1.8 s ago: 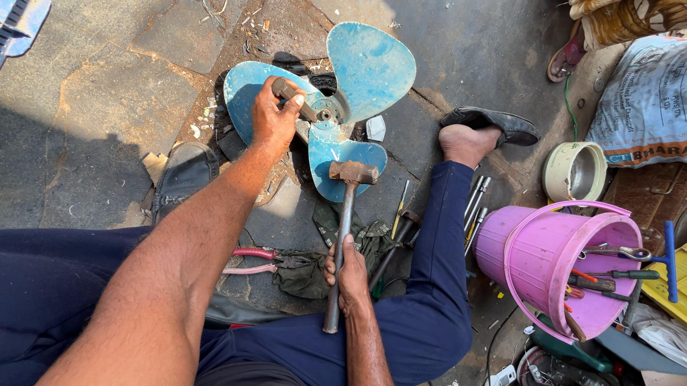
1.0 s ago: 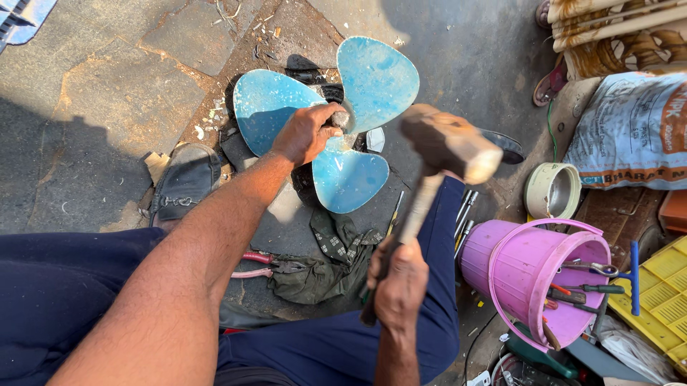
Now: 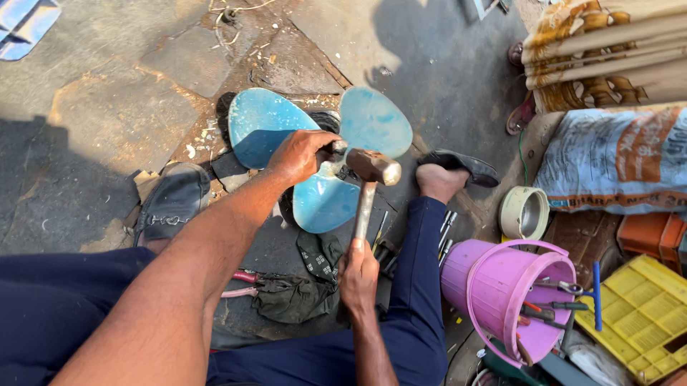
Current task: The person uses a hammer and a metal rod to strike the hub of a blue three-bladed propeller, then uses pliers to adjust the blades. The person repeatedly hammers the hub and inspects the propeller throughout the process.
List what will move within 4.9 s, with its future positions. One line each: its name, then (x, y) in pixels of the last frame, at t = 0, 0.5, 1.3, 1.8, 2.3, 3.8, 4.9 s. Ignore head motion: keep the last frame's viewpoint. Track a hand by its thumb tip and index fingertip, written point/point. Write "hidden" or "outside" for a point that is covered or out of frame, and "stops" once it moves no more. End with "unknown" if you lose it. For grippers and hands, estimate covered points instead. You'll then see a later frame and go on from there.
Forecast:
blue three-bladed propeller: (332, 158) (332, 158) (332, 158) (332, 158) (340, 159) (361, 172) (363, 179)
metal-handled hammer: (363, 220) (552, 305) (358, 270) (362, 282) (354, 282) (354, 292) (338, 286)
short metal rod: (336, 150) (336, 154) (271, 108) hidden hidden hidden hidden
left hand: (332, 161)/(342, 147) (325, 159)/(341, 147) (285, 106)/(277, 111) (298, 260)/(285, 245) (339, 192)/(329, 188) (292, 199)/(314, 170) (288, 197)/(310, 173)
right hand: (363, 243)/(351, 259) (467, 296)/(435, 271) (359, 280)/(342, 290) (351, 278)/(349, 292) (343, 275)/(340, 281) (342, 280)/(340, 286) (322, 277)/(320, 287)

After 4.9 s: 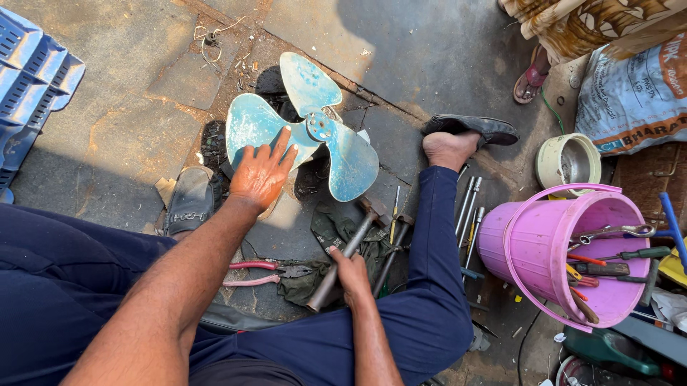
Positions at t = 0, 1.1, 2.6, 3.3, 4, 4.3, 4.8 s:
blue three-bladed propeller: (319, 127) (322, 158) (322, 158) (332, 144) (391, 156) (436, 230) (439, 299)
metal-handled hammer: (348, 252) (325, 250) stops
pliers with red-pink handles: (268, 272) (268, 282) (379, 217) (341, 227) (371, 228) (419, 211) (422, 218)
left hand: (276, 170)/(291, 146) (246, 164)/(248, 143) (333, 156)/(321, 173) (312, 123)/(275, 99) (401, 98)/(380, 93) (450, 114)/(404, 110) (466, 125)/(406, 127)
right hand: (332, 247)/(335, 258) (280, 294)/(284, 271) (359, 232)/(388, 217) (321, 228)/(315, 227) (352, 255)/(357, 226) (407, 243)/(454, 219) (418, 247)/(471, 227)

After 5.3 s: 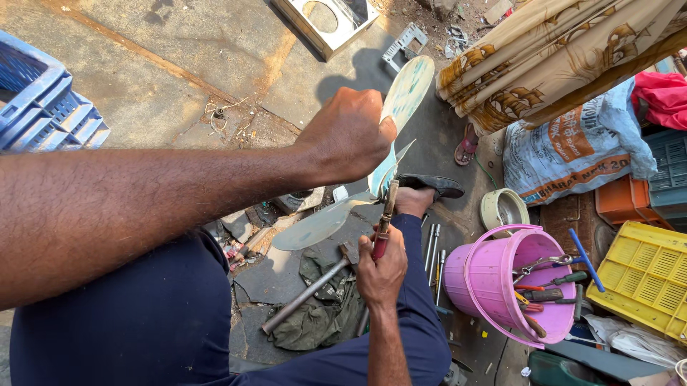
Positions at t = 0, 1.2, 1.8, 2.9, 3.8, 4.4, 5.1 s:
blue three-bladed propeller: (383, 179) (392, 153) (400, 139) (411, 137) (411, 144) (388, 161) (380, 162)
pliers with red-pink handles: (384, 223) (391, 210) (395, 221) (336, 245) (339, 243) (375, 227) (377, 227)
left hand: (391, 121)/(369, 125) (354, 86)/(334, 85) (379, 91)/(368, 95) (401, 190)/(403, 152) (385, 196)/(399, 165) (374, 92)/(356, 108) (346, 85)/(324, 92)
right hand: (364, 234)/(377, 226) (388, 217)/(415, 195) (369, 231)/(369, 229) (339, 205)/(326, 206) (350, 197)/(340, 198) (345, 231)/(353, 232) (364, 240)/(360, 227)

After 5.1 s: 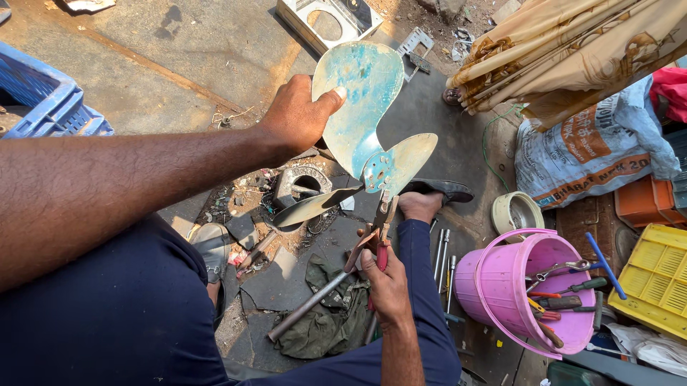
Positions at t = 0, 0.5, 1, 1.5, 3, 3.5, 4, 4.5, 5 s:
blue three-bladed propeller: (378, 170) (371, 183) (376, 189) (370, 196) (358, 202) (352, 202) (345, 192) (341, 197) (340, 200)
pliers with red-pink handles: (377, 236) (383, 245) (380, 250) (375, 255) (353, 268) (348, 267) (353, 260) stops
left hand: (341, 95)/(320, 101) (368, 125)/(358, 127) (388, 173)/(382, 166) (388, 183)/(388, 174) (389, 180)/(363, 174) (389, 170)/(358, 165) (367, 141)/(338, 142) (352, 133)/(325, 148) (354, 139)/(331, 160)
right hand: (364, 249)/(360, 235) (370, 254)/(365, 246) (373, 269)/(366, 258) (370, 274)/(362, 262) (349, 291)/(336, 264) (342, 291)/(329, 264) (342, 288)/(339, 268) (344, 287)/(341, 269) (344, 279)/(339, 273)

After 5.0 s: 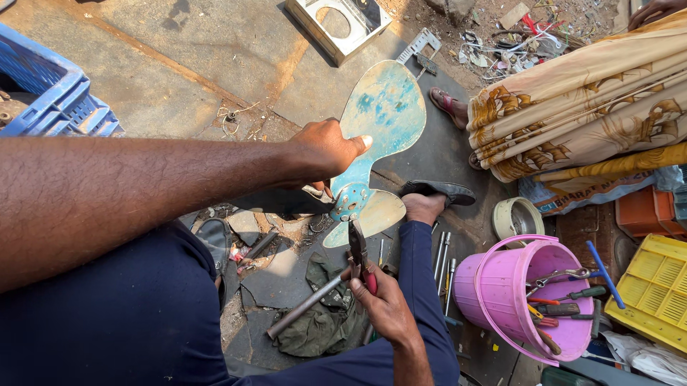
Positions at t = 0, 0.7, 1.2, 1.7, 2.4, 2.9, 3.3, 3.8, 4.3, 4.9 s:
blue three-bladed propeller: (351, 200) (353, 197) (365, 193) (354, 181) (365, 182) (364, 181) (358, 176) (318, 216) (301, 192) (309, 197)
pliers with red-pink handles: (360, 264) (358, 262) (359, 261) (373, 253) (355, 261) (353, 253) (347, 256) (340, 275) (334, 287) (363, 283)
left hand: (368, 140)/(343, 160) (372, 140)/(343, 160) (383, 134)/(363, 156) (355, 112)/(335, 129) (367, 111)/(343, 119) (376, 124)/(347, 132) (375, 152)/(366, 149) (301, 258)/(313, 242) (299, 222)/(311, 214) (282, 230)/(302, 205)
right hand: (351, 280)/(345, 274) (348, 274)/(341, 260) (351, 271)/(337, 267) (371, 261)/(376, 245) (347, 277)/(334, 258) (343, 269)/(336, 251) (339, 271)/(331, 255) (335, 295)/(330, 291) (328, 280)/(323, 279) (349, 287)/(359, 285)

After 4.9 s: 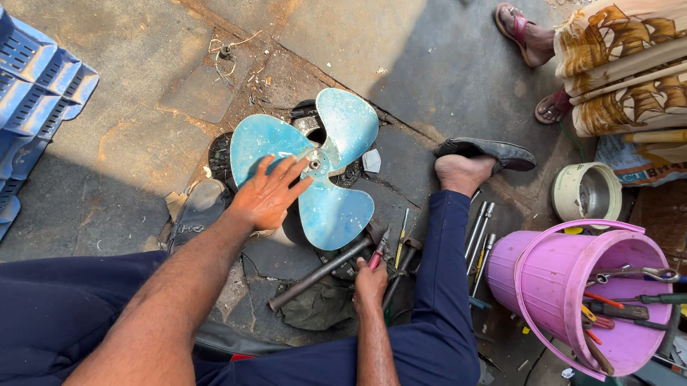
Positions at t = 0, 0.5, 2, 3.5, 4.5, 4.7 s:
blue three-bladed propeller: (315, 164) (305, 171) (307, 163) (301, 156) (295, 159) (292, 153)
metal-handled hammer: (326, 269) (326, 269) (374, 263) (401, 187) (326, 191) (354, 191)
pliers with red-pink handles: (376, 257) (383, 266) hidden (360, 262) stops
left hand: (281, 203)/(305, 175) (256, 196)/(220, 184) (277, 200)/(260, 204) (261, 179)/(240, 155) (255, 181)/(239, 156) (250, 180)/(234, 154)
right hand: (359, 262)/(371, 259) (355, 257)/(368, 262) (359, 265)/(363, 264) (399, 203)/(378, 212) (324, 195)/(327, 213) (355, 203)/(341, 218)

